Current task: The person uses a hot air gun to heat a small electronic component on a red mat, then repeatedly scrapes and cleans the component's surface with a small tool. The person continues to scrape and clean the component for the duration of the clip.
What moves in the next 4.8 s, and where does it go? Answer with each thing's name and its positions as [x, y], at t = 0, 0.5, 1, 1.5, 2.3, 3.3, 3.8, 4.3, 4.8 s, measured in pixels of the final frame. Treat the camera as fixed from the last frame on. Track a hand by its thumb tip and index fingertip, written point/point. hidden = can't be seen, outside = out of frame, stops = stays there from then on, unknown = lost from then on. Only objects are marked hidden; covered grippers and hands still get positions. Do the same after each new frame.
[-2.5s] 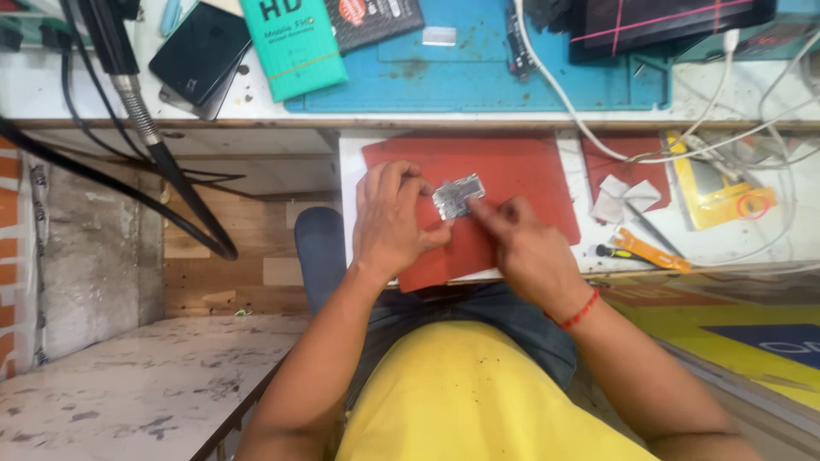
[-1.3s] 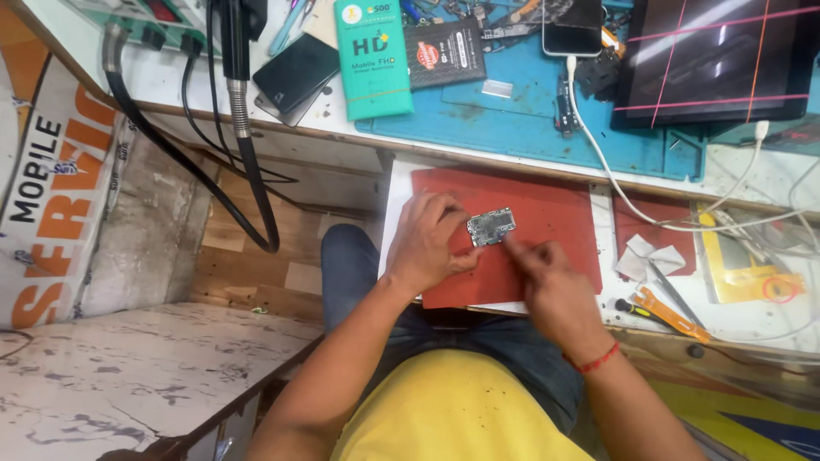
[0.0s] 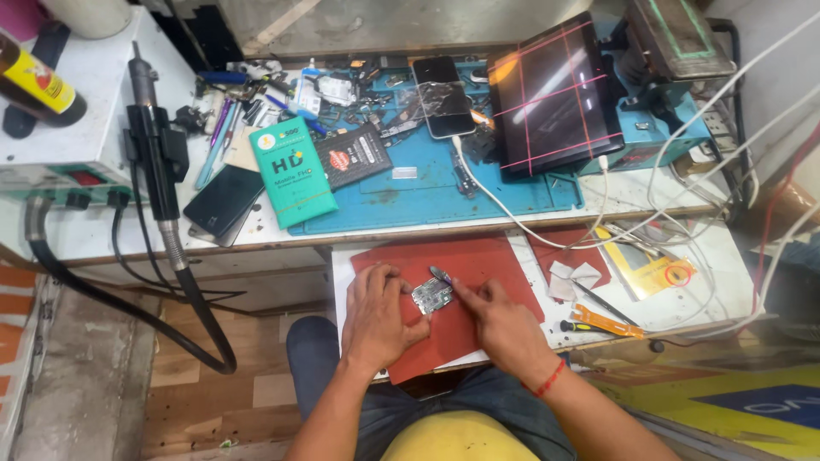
small purple-handled brush: [445, 278] [440, 294] [437, 299] [433, 306] [433, 302] [447, 285] [449, 283] [443, 272] [443, 281]

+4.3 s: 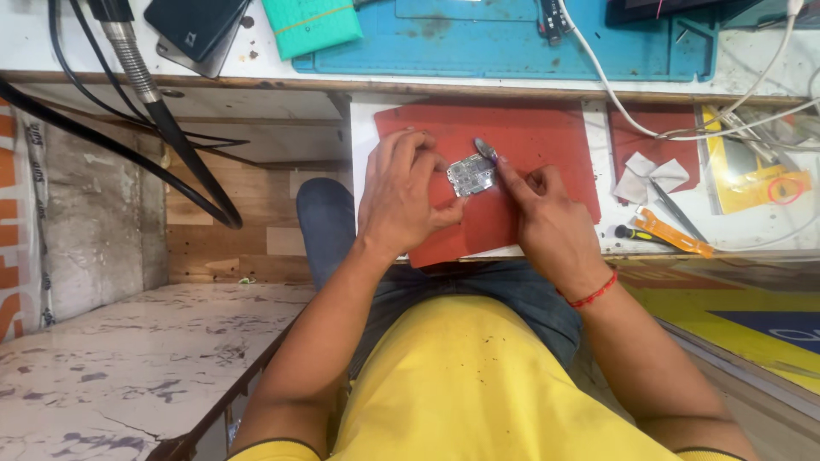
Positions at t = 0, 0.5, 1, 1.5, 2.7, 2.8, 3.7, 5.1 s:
small purple-handled brush: [489, 154] [486, 165] [493, 188] [468, 182] [465, 185] [484, 159] [495, 192] [490, 173]
right hand: [529, 222]/[494, 173] [527, 228]/[493, 185] [531, 238]/[503, 192] [502, 224]/[472, 182] [518, 217]/[484, 180] [522, 214]/[491, 175] [529, 230]/[509, 186] [526, 222]/[499, 180]

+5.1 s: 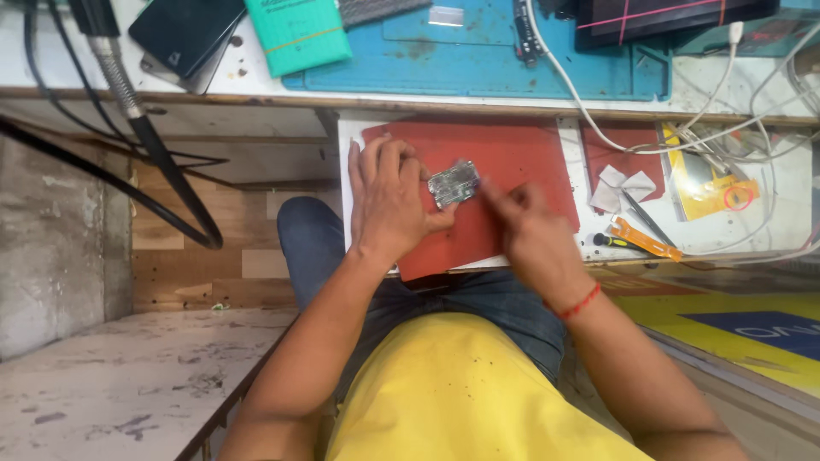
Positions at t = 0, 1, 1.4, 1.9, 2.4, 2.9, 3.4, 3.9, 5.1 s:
small purple-handled brush: [473, 181] [472, 172] [471, 191] [463, 203] [469, 191] [466, 196] [478, 170] [472, 168] [473, 163]
small silver circuit board: [454, 183] [451, 185] [454, 188] [451, 199] [453, 189] [450, 193] [456, 189] [456, 190] [453, 182]
left hand: [449, 210]/[422, 176] [444, 213]/[423, 177] [445, 214]/[422, 177] [444, 228]/[418, 183] [441, 220]/[418, 186] [441, 227]/[419, 188] [447, 222]/[424, 188] [449, 220]/[426, 185] [448, 215]/[425, 183]
right hand: [509, 226]/[482, 187] [508, 232]/[481, 192] [506, 226]/[479, 184] [497, 236]/[476, 197] [505, 245]/[473, 197] [496, 242]/[469, 202] [505, 233]/[481, 193] [500, 228]/[476, 189] [509, 223]/[480, 182]

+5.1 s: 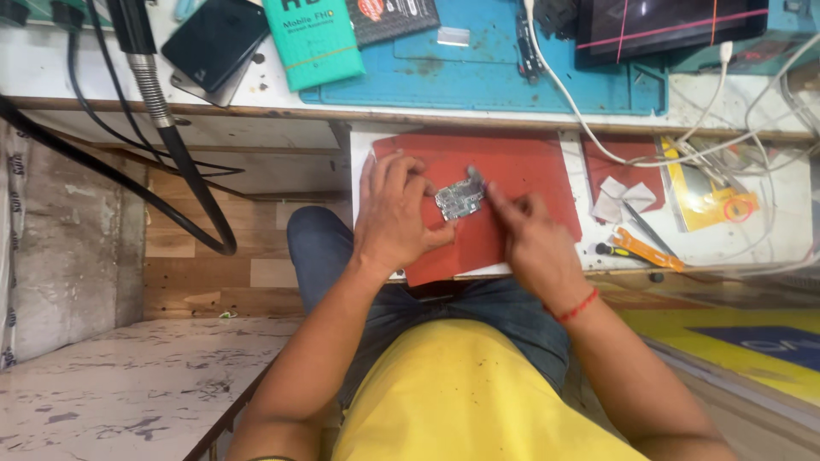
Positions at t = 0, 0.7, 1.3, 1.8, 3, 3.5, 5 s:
small purple-handled brush: [478, 179] [478, 190] [462, 208] [457, 213] [455, 218] [449, 216] [467, 215]
right hand: [513, 238]/[485, 198] [507, 248]/[482, 208] [503, 250]/[475, 206] [506, 249]/[474, 207] [503, 249]/[469, 217] [498, 249]/[467, 211] [503, 248]/[475, 207]

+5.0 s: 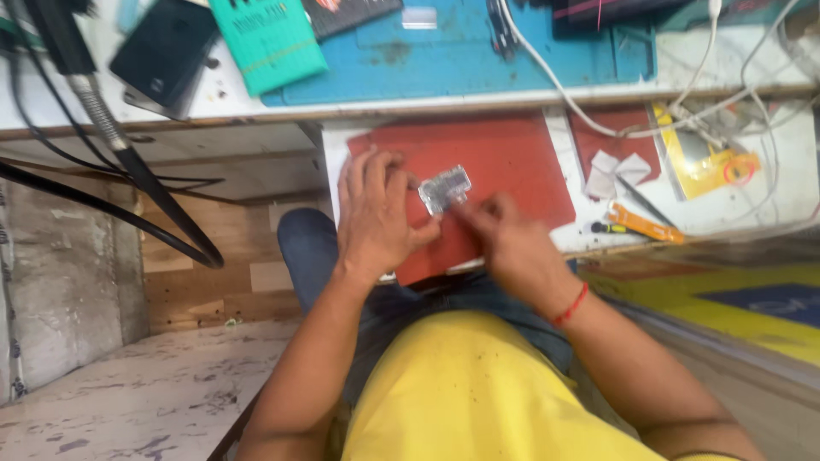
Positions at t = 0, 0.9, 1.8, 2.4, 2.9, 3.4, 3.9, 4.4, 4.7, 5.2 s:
small purple-handled brush: [448, 202] [434, 203] [455, 169] [438, 204] [437, 203] [442, 203] [433, 205] [433, 207] [436, 204] [449, 183]

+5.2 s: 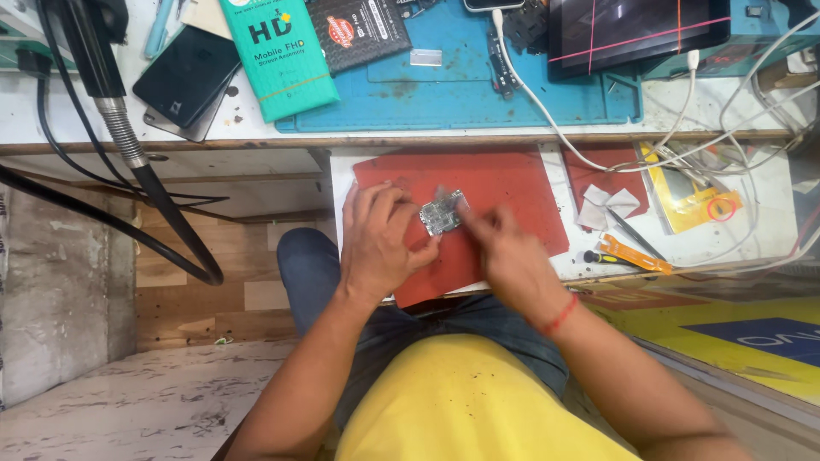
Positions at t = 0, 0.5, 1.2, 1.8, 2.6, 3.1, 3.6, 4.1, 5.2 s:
small purple-handled brush: [452, 202] [455, 212] [459, 196] [442, 219] [451, 204] [455, 220] stops

